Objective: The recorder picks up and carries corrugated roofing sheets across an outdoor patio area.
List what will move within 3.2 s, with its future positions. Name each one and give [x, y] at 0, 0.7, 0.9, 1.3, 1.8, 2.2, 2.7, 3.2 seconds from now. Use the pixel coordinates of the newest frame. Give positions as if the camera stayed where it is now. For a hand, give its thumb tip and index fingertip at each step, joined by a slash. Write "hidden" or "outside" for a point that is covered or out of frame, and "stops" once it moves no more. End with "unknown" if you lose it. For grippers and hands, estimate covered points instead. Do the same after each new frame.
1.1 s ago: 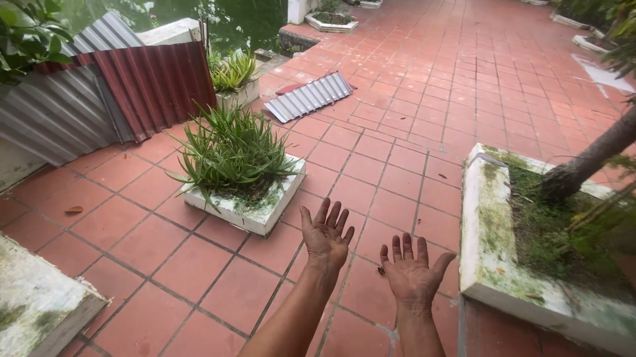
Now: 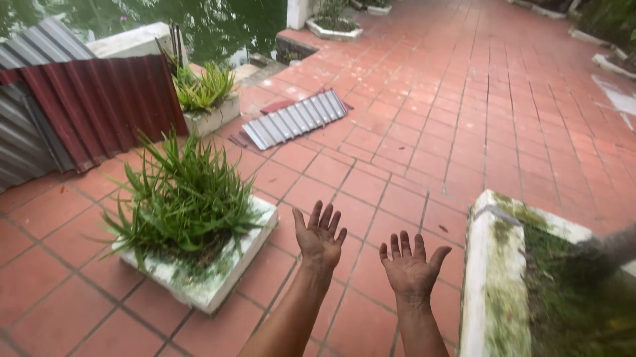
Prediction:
left hand: [294, 211]/[321, 201] [313, 158]/[330, 156] [321, 142]/[336, 140] [322, 127]/[335, 126] [316, 110]/[325, 115] [307, 108]/[313, 116] [300, 113]/[304, 124] [283, 121]/[287, 132]
right hand: [451, 246]/[418, 234] [427, 181]/[404, 182] [432, 161]/[415, 163] [414, 139]/[401, 141] [399, 123]/[391, 124] [386, 114]/[379, 116] [372, 100]/[367, 105] [352, 102]/[350, 108]

